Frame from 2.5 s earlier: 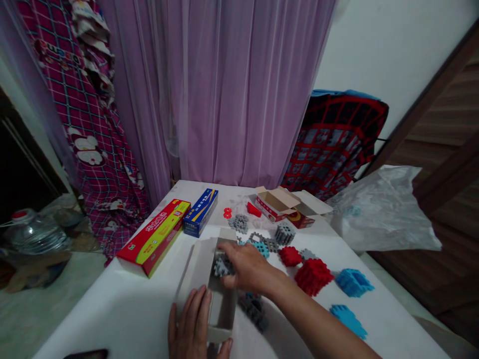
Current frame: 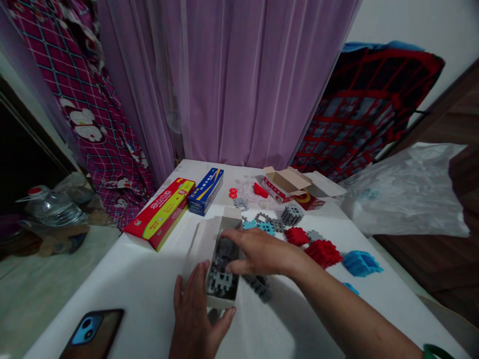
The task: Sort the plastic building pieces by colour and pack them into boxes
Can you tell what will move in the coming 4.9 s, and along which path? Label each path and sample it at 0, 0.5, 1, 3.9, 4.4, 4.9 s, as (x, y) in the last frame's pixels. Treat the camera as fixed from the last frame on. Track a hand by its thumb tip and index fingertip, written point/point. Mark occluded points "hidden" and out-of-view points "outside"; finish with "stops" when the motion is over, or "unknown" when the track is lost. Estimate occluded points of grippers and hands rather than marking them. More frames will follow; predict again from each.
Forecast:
grey interlocking block piece: (227, 249) (221, 262) (218, 270) (223, 260) stops
small grey building piece: (240, 203) (240, 203) (240, 203) (243, 194) (229, 235) (234, 238)
right hand: (230, 269)/(219, 241) (227, 274)/(224, 281) (227, 274)/(216, 280) (239, 202)/(239, 192) (229, 233)/(229, 213) (244, 232)/(239, 231)

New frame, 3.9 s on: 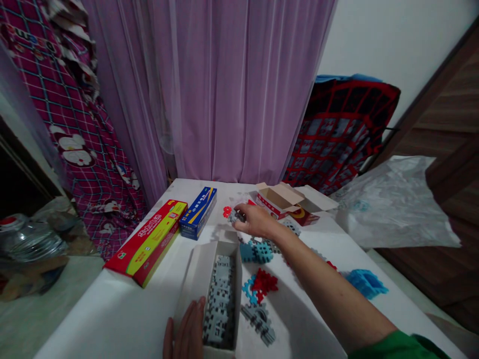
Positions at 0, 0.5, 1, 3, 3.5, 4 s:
small grey building piece: (237, 215) (224, 265) (230, 267) hidden hidden hidden
right hand: (234, 224)/(234, 213) (224, 261)/(224, 237) (241, 259)/(235, 258) (243, 227)/(239, 223) (240, 242)/(237, 236) (249, 229)/(249, 228)

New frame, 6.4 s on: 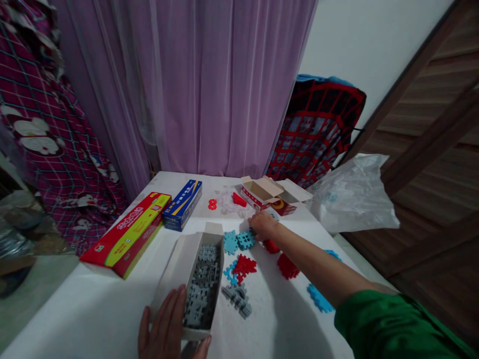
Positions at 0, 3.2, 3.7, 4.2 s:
grey square building piece: (253, 227) (209, 250) stops
right hand: (258, 237)/(253, 224) (295, 230)/(286, 223) (296, 254)/(282, 239) (300, 248)/(292, 236)

